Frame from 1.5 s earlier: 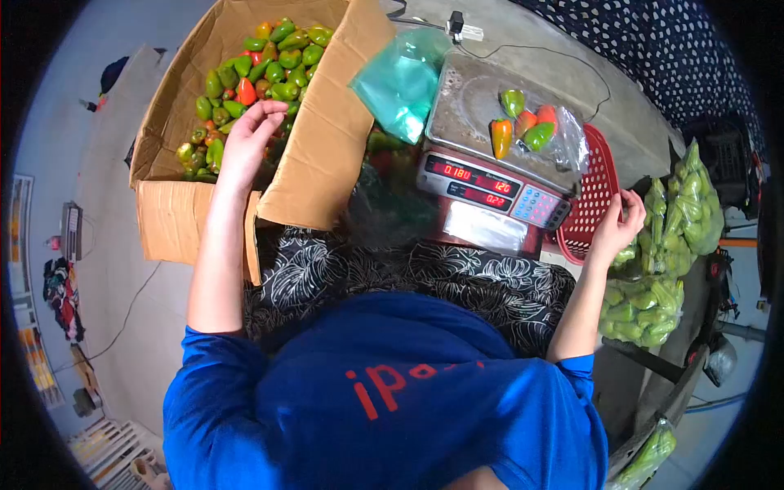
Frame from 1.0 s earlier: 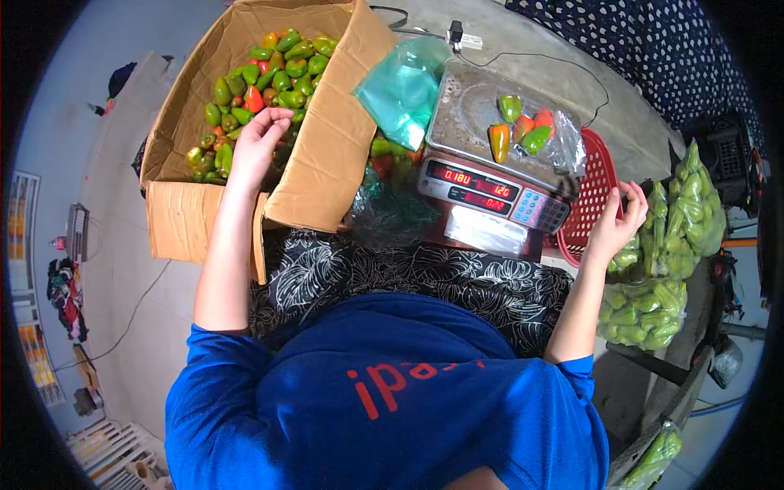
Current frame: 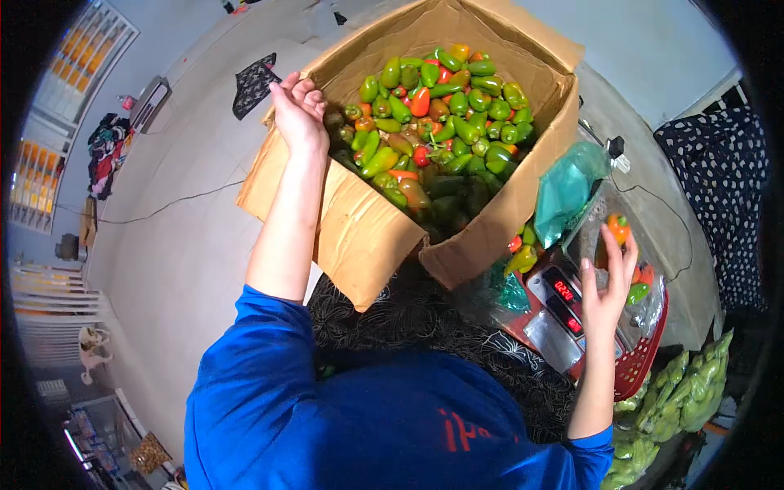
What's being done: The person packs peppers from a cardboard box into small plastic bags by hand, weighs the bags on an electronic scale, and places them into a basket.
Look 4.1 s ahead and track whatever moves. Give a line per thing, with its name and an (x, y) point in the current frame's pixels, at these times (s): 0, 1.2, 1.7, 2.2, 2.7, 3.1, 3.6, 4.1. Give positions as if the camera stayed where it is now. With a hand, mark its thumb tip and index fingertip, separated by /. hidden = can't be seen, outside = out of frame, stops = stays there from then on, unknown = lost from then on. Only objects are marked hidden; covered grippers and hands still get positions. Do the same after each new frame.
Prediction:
orange pepper: (615, 234) (413, 197) (413, 197) (413, 197) (413, 197) (413, 197) hidden hidden
small green pepper: hidden hidden hidden hidden (406, 77) (521, 362) (582, 334) (646, 293)
left hand: (271, 86)/(299, 74) (431, 67)/(427, 56) (444, 71)/(447, 53) (434, 117)/(424, 101) (422, 89)/(418, 75) (521, 267)/(549, 229) (496, 163)/(496, 161) (495, 159)/(495, 159)
right hand: (588, 261)/(605, 230) (494, 354)/(493, 347) (499, 347)/(496, 350) (499, 350)/(496, 348) (503, 339)/(492, 340) (533, 343)/(507, 342) (592, 268)/(615, 246) unknown

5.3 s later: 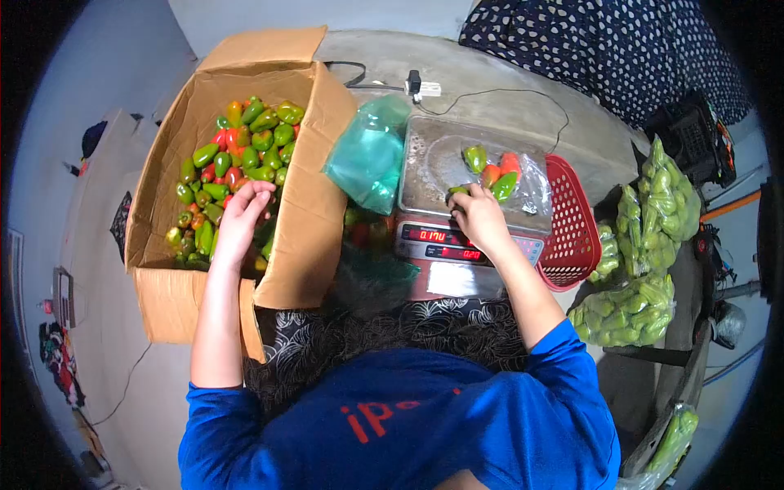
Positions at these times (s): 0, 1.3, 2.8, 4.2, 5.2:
small clear plastic bag of peppers: (505, 175) (541, 206) (473, 407) (436, 371) (489, 187)
red pepper: (491, 176) hidden (498, 343) (457, 366) (422, 195)
left hand: (267, 193)/(273, 190) (261, 212)/(265, 207) outside/(547, 489) (442, 395)/(458, 373) (457, 173)/(450, 179)
right hand: (459, 212)/(454, 197) (574, 180)/(565, 145) (536, 348)/(488, 339) (469, 345)/(442, 343) (527, 179)/(511, 176)

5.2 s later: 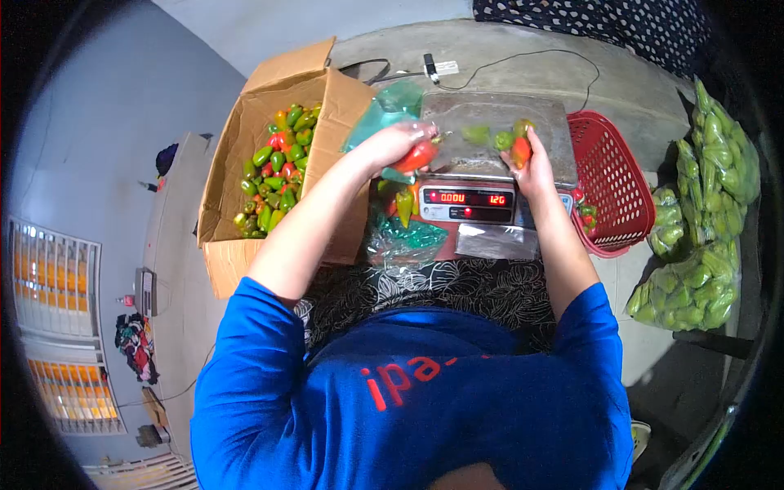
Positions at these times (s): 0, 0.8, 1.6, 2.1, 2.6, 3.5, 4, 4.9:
red pepper: (416, 156) (428, 218) (420, 302) (416, 356) (403, 380) (406, 342) (410, 334) (420, 314)
left hand: (432, 129)/(437, 137) (415, 214)/(418, 200) (378, 314)/(385, 305) (389, 371)/(394, 360) (393, 378)/(408, 346) (388, 325)/(397, 320) (388, 326)/(399, 319) (391, 316)/(386, 312)
right hand: (530, 129)/(518, 130) (412, 239)/(419, 200) (416, 332)/(412, 287) (415, 373)/(412, 348) (407, 385)/(401, 372) (402, 363)/(400, 331) (412, 349)/(406, 319) (420, 323)/(410, 306)

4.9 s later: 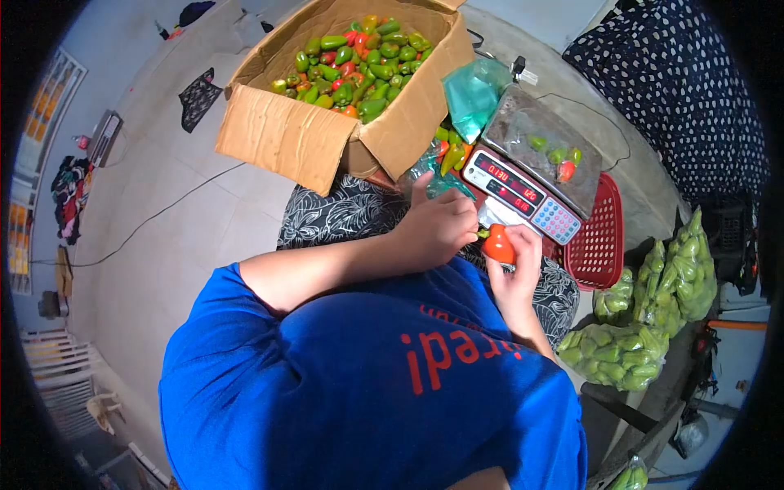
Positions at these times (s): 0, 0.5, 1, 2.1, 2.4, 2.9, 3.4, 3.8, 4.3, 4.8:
red pepper: (499, 245) (493, 258) (482, 277) (479, 246) (477, 247) (342, 15) (354, 60) stops
glossy green pepper: hidden hidden hidden hidden hidden hidden hidden hidden (510, 207) (582, 172)
left hand: (470, 237)/(467, 231) (466, 267)/(458, 272) (459, 276)/(450, 277) (458, 232)/(455, 228) (457, 235)/(460, 225) (317, 24)/(312, 21) (353, 87)/(341, 82) (355, 87)/(352, 76) (453, 91)/(457, 78) (412, 94)/(411, 90)
right hand: (488, 254)/(506, 231) (485, 275)/(500, 243) (479, 279)/(476, 256) (463, 265)/(479, 228) (460, 267)/(477, 225) (492, 247)/(496, 230) (464, 253)/(465, 243) (468, 244)/(466, 238) (509, 200)/(492, 200) (579, 182)/(596, 168)

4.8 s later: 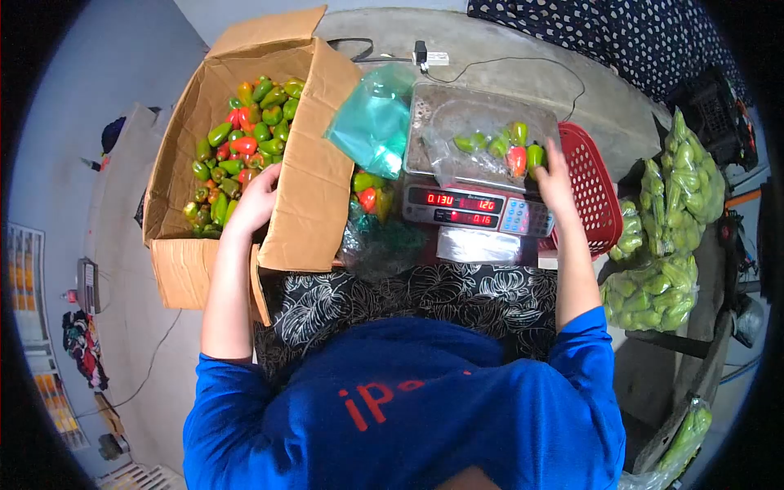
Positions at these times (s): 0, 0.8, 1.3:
left hand: (294, 180)/(294, 171) (290, 179)/(289, 169) (258, 164)/(267, 155)
right hand: (537, 166)/(551, 140) (609, 168)/(618, 154) (547, 171)/(553, 150)

